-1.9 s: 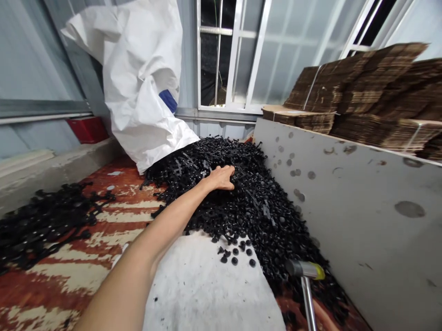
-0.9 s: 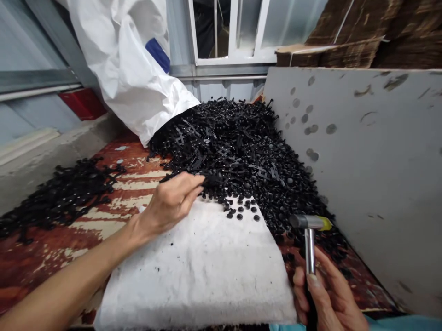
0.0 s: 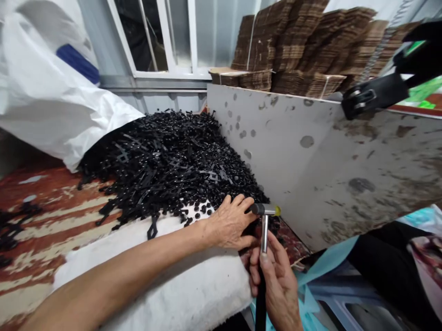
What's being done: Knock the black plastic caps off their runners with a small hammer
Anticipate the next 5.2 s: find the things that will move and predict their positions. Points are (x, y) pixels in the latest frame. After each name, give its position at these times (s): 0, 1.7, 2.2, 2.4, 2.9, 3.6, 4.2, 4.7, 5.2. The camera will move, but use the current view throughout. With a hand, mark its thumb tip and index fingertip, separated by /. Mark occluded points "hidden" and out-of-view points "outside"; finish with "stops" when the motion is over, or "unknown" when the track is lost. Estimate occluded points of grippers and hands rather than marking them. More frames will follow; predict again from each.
small hammer with black and yellow tips: (264, 248) hidden (263, 248) (264, 249) (262, 249) (261, 248) (264, 251) (260, 252) (256, 255)
bunch of black plastic caps: hidden hidden hidden hidden (180, 245) (178, 247) (176, 249) (186, 235) (159, 256)
left hand: (254, 236)/(258, 213) (231, 192)/(236, 194) (209, 215)/(210, 220) (194, 236)/(199, 236) (148, 270)/(162, 261) (238, 226)/(240, 203) (215, 201)/(219, 202) (179, 239)/(183, 240) (116, 293)/(128, 283)

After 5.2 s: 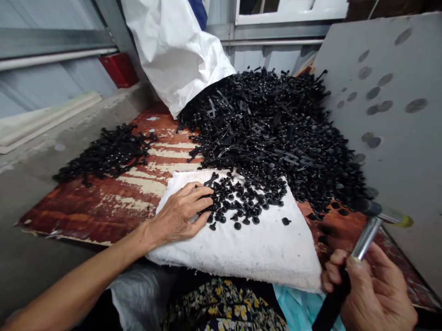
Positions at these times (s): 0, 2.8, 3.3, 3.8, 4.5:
small hammer with black and yellow tips: (358, 254) hidden hidden (345, 263) (271, 260)
black plastic runner: hidden hidden (208, 172) (210, 166) (230, 239)
left hand: (207, 209)/(214, 207) (209, 175)/(216, 175) (207, 169)/(209, 168) (215, 159)/(208, 154) (219, 207)/(219, 204)

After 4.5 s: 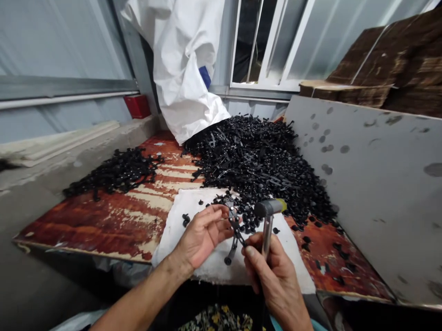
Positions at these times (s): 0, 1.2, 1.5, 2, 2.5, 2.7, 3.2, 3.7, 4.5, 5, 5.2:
small hammer with black and yellow tips: (265, 250) (256, 251) (259, 255) (258, 257) (248, 255) (244, 245) (240, 242) (235, 243) (245, 237) (232, 235) (220, 240)
black plastic runner: (235, 235) (196, 263) (197, 263) (198, 264) (200, 265) (203, 265) (204, 266) (205, 265) (206, 268) (205, 252) (199, 260)
left hand: (227, 210)/(225, 209) (211, 242)/(201, 260) (209, 244)/(200, 262) (207, 244)/(201, 264) (206, 249)/(201, 264) (209, 249)/(206, 265) (206, 253)/(205, 267) (206, 255)/(207, 268) (212, 259)/(208, 276) (203, 242)/(199, 237) (212, 248)/(202, 252)
right hand: (246, 243)/(246, 246) (247, 251)/(243, 251) (251, 255)/(246, 253) (250, 258)/(244, 257) (253, 265)/(239, 237) (255, 262)/(236, 233) (253, 259)/(232, 232) (255, 264)/(233, 234) (242, 245)/(232, 228) (223, 239)/(224, 240) (213, 242)/(213, 244)

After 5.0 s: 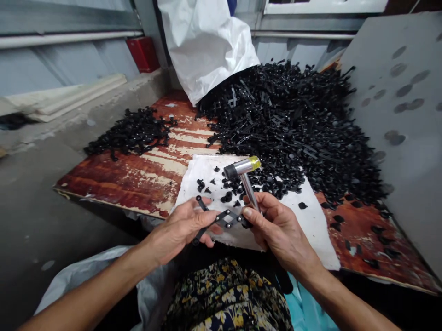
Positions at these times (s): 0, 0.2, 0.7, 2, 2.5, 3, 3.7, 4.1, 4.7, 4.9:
small hammer with black and yellow tips: (253, 204) (238, 209) (268, 214) (262, 212) (263, 199) (257, 202) (276, 219) (284, 222) stops
black plastic runner: (221, 218) (214, 225) (207, 201) (209, 199) (208, 200) (207, 201) (219, 232) (232, 223) (234, 220) (234, 219)
left hand: (220, 209)/(215, 203) (231, 216)/(217, 217) (218, 197)/(208, 199) (217, 196)/(206, 192) (219, 197)/(207, 194) (219, 197)/(207, 197) (238, 219)/(227, 227) (241, 208)/(234, 218) stops
right hand: (243, 207)/(243, 209) (231, 210)/(230, 211) (259, 214)/(259, 215) (268, 221)/(254, 196) (272, 221)/(256, 186) (270, 225)/(250, 192) (290, 235)/(268, 207) (293, 233)/(276, 209) (296, 234)/(279, 211) (297, 234)/(279, 211)

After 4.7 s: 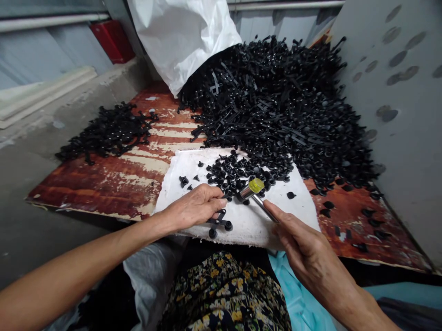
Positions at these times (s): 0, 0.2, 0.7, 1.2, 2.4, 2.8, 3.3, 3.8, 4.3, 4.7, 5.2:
small hammer with black and yellow tips: (270, 214) (271, 214) (271, 215) (271, 207) (255, 208) (273, 211) (266, 225) (278, 229) (303, 225) stops
black plastic runner: (218, 218) (217, 218) (215, 217) (214, 216) (217, 219) (217, 218) (240, 227) (242, 230) (239, 222) (239, 215) (239, 216)
left hand: (225, 202)/(218, 212) (225, 203)/(217, 213) (223, 202)/(212, 212) (220, 202)/(211, 212) (222, 204)/(211, 214) (220, 203)/(211, 212) (234, 227)/(237, 220) (238, 216)/(232, 227) (245, 209)/(229, 225) (248, 205)/(230, 220) (250, 206)/(230, 221)
right hand: (282, 227)/(264, 204) (283, 227)/(264, 204) (282, 228)/(263, 203) (282, 226)/(262, 195) (285, 233)/(259, 197) (281, 232)/(258, 197) (252, 225)/(254, 226) (258, 224)/(259, 232) (291, 219)/(281, 224) (290, 219)/(283, 227) (288, 219)/(283, 228)

